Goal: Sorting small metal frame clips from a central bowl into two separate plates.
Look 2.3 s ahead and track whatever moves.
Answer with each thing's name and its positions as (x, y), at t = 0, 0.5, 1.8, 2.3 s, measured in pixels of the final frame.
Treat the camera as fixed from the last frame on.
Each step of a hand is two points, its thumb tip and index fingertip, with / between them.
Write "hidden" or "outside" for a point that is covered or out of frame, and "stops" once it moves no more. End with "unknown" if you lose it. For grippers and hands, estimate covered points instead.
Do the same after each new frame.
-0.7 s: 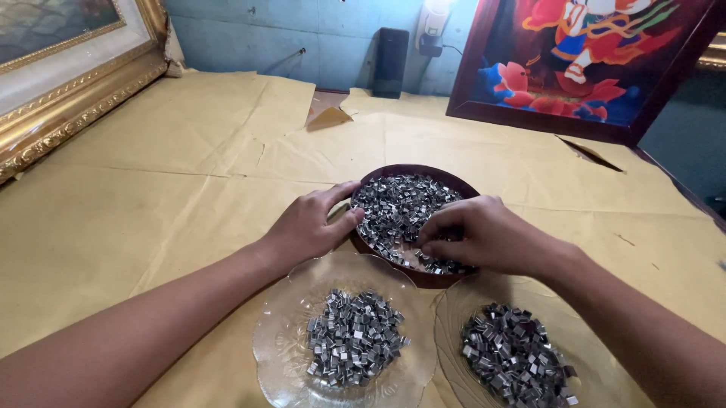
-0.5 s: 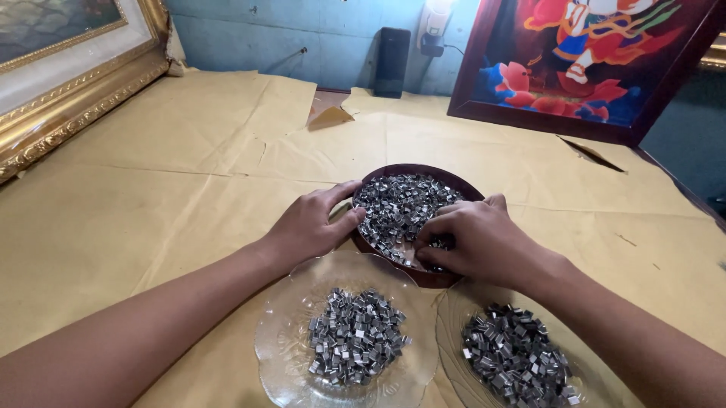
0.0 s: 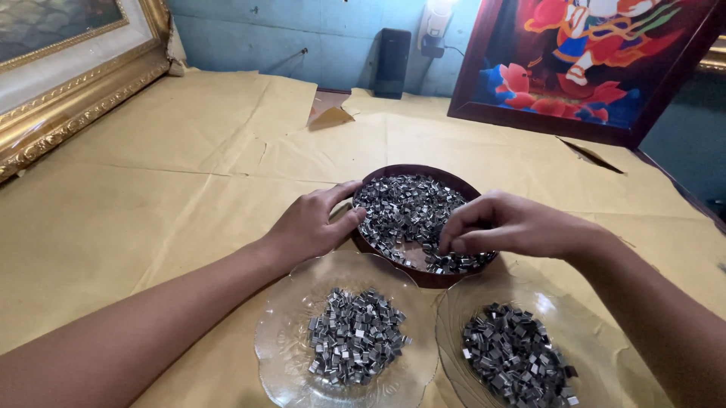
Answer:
small metal frame clips: (442, 252) (426, 256) (413, 251) (431, 247)
right hand: (447, 248)/(443, 259) (433, 255)/(432, 251) (419, 254)/(418, 249) (435, 248)/(433, 260)

